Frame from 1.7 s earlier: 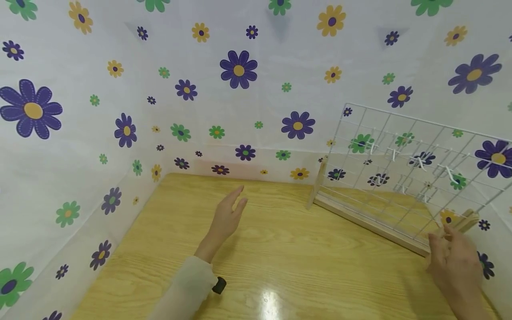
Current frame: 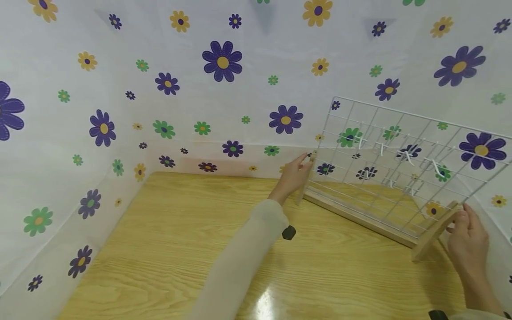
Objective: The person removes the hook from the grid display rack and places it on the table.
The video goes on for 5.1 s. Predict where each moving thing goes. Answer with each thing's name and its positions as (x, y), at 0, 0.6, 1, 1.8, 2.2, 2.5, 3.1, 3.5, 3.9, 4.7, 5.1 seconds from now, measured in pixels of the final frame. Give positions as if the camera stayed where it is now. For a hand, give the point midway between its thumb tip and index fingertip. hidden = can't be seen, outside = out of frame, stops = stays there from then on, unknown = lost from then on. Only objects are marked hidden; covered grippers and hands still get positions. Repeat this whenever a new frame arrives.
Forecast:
white wire grid rack with wooden base: (384, 170) (383, 170) (380, 172) (374, 178) (369, 179) (367, 179) (358, 179) (349, 178) (338, 177) (320, 171) (313, 170)
left hand: (309, 157) (312, 158) (308, 160) (302, 162) (297, 166) (294, 167) (286, 168) (279, 168) (269, 168) (252, 167) (247, 166)
right hand: (460, 206) (457, 207) (454, 205) (447, 206) (440, 205) (436, 204) (423, 201) (415, 198) (404, 193) (379, 185) (377, 183)

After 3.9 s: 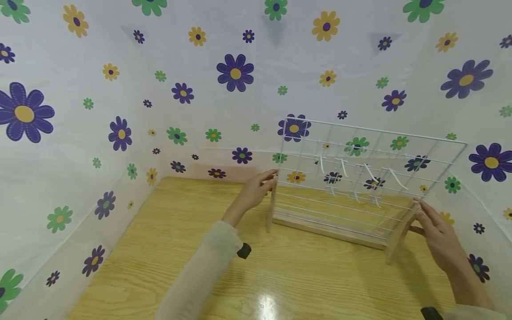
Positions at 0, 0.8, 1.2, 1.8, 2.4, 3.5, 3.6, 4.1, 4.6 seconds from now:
white wire grid rack with wooden base: (346, 184) (327, 178) (321, 176) (310, 176) (300, 175) (291, 173) stops
left hand: (278, 174) (260, 172) (256, 172) (246, 172) (237, 172) (229, 172) stops
right hand: (411, 201) (387, 192) (385, 190) (373, 187) (362, 185) (354, 182) stops

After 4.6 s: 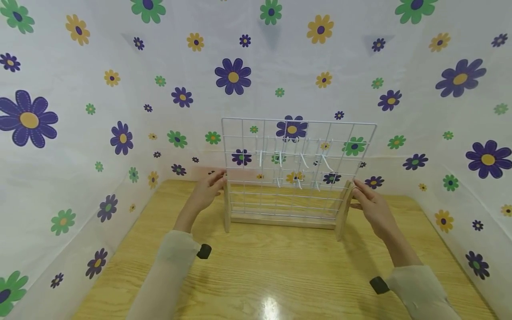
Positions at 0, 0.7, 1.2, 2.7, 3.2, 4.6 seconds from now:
white metal hook: (324, 159) (324, 159) (324, 159) (324, 159) (324, 158) (341, 156)
right hand: (353, 182) (362, 177) (357, 172) (326, 169) (329, 167) (355, 165)

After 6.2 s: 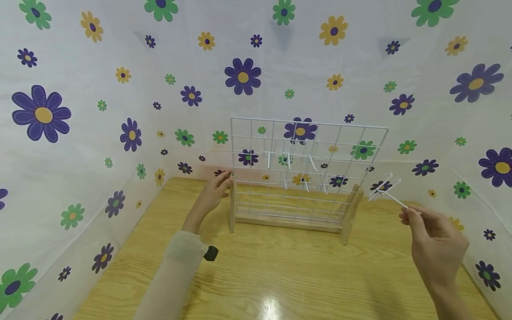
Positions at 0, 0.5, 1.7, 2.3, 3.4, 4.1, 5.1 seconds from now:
white metal hook: (389, 196) (390, 210) (386, 234) (385, 243) (381, 259) (379, 262) (380, 267)
right hand: (406, 207) (404, 221) (398, 244) (394, 252) (389, 263) (391, 269) (388, 283)

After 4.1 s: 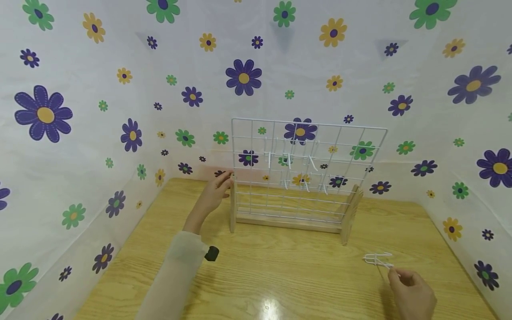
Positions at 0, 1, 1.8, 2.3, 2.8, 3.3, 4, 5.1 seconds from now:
right hand: (391, 268) (388, 283) (386, 285) (383, 288) (386, 285) (383, 267) (375, 226) (341, 184)

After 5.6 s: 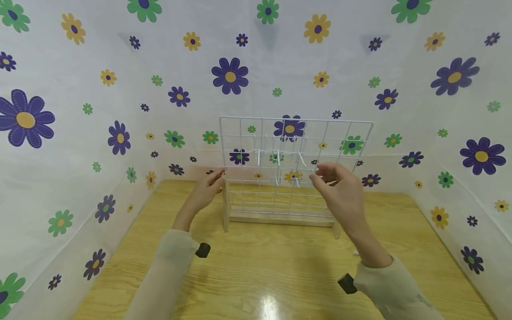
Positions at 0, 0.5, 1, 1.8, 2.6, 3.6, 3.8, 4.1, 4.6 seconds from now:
white metal hook: (300, 156) (300, 156) (300, 156) (308, 150) (322, 155) (352, 178) (354, 182) (357, 189) (357, 200)
right hand: (314, 173) (305, 167) (302, 163) (312, 156) (329, 163) (360, 186) (364, 191) (368, 197) (367, 207)

